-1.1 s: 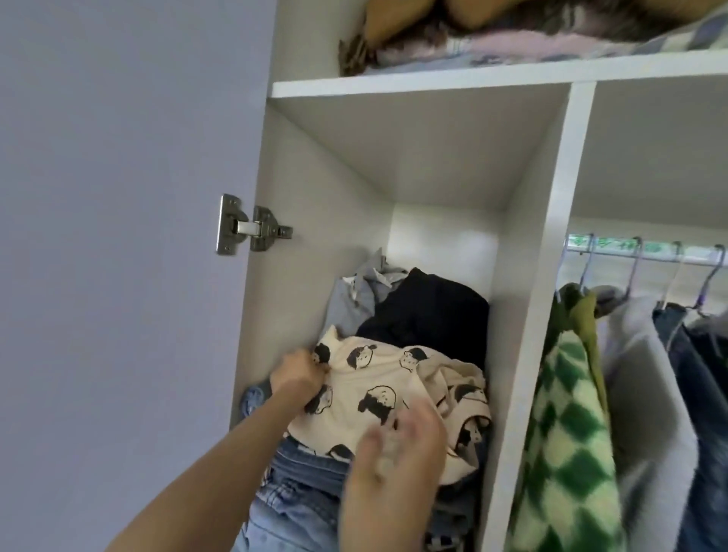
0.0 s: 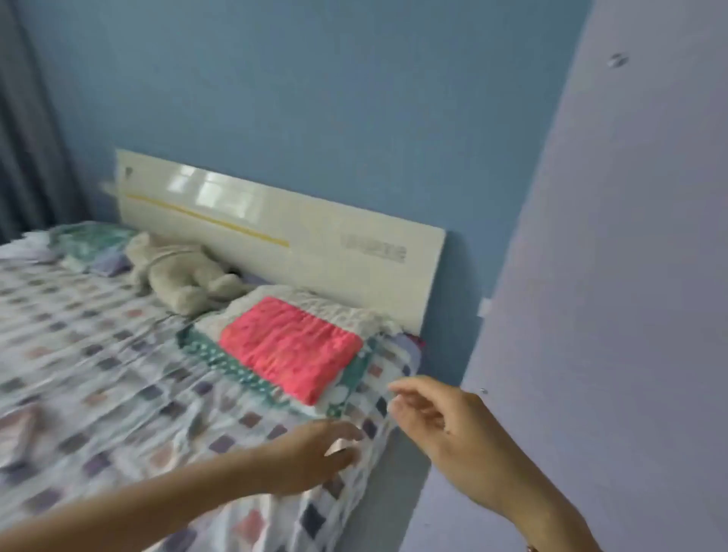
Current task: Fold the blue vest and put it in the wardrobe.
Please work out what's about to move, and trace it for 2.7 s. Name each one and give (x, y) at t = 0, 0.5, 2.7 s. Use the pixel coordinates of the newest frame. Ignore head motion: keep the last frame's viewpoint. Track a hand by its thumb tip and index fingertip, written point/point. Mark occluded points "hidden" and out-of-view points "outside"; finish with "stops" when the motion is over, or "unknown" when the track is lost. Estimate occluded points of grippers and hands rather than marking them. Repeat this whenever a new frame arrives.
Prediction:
left hand: (382, 451)/(386, 425) outside outside
right hand: (407, 400)/(397, 386) outside outside

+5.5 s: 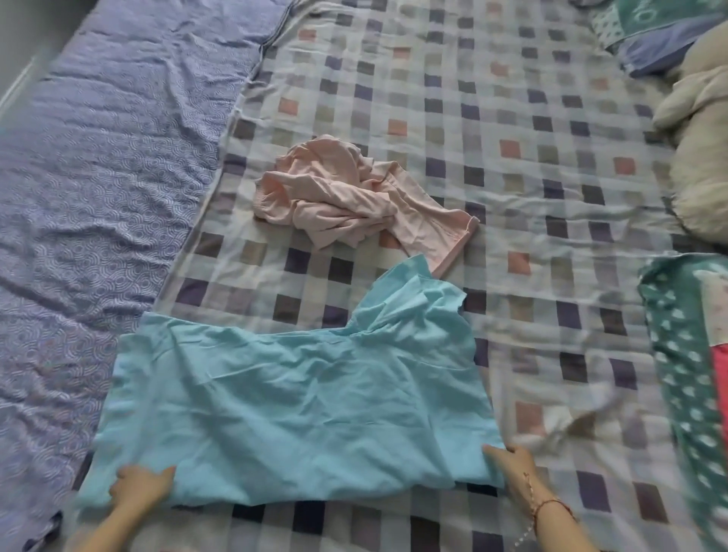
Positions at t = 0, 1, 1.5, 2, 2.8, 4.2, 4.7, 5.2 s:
light blue vest: (313, 410) (319, 436) (326, 208) (326, 479) (410, 464) (429, 426) (426, 481) (381, 468)
left hand: (166, 479)/(122, 486) (50, 361)/(49, 364) unknown
right hand: (476, 457)/(489, 459) (574, 429)/(568, 437) outside outside (476, 516)/(480, 531) (463, 362)/(452, 358) (470, 439)/(494, 445) (353, 504)/(359, 436)

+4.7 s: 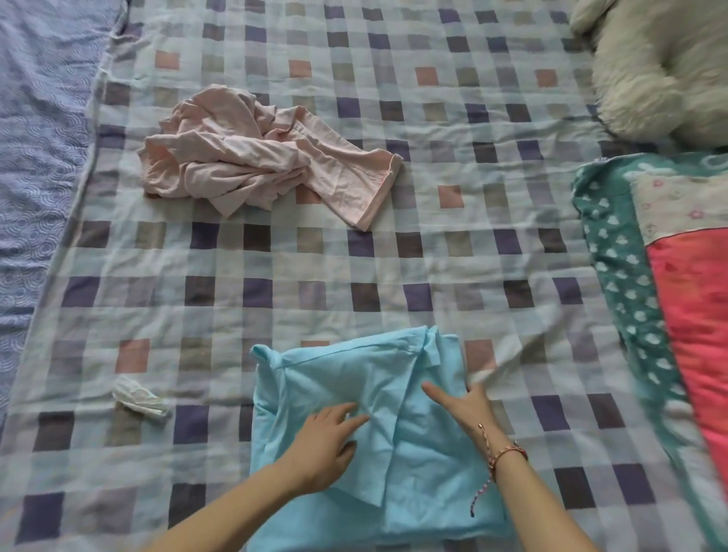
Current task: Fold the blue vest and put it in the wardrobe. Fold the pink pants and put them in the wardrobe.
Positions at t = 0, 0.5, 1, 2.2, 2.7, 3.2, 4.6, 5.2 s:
light blue vest: (375, 438) (320, 434) (305, 468) outside hidden hidden hidden hidden
left hand: (353, 439)/(367, 411) (257, 385)/(315, 391) (300, 374)/(302, 373) outside unknown
right hand: (415, 385)/(448, 386) (284, 481)/(286, 407) (321, 462)/(316, 423) outside unknown

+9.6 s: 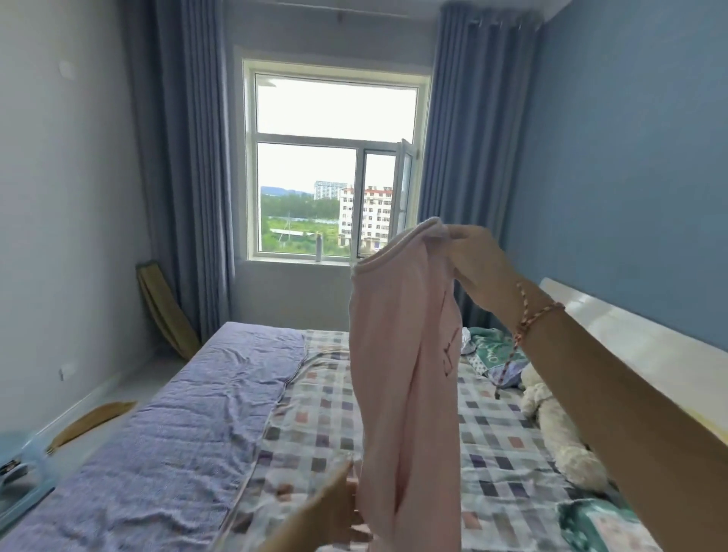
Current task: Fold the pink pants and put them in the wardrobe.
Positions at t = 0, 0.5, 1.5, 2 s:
pink pants: (407, 393) (428, 411) (373, 366) outside
left hand: (352, 453)/(372, 499) (333, 392)/(341, 388) (281, 369)/(280, 369) outside
right hand: (422, 241)/(415, 243) (511, 242)/(507, 238) (422, 354)/(423, 338) outside

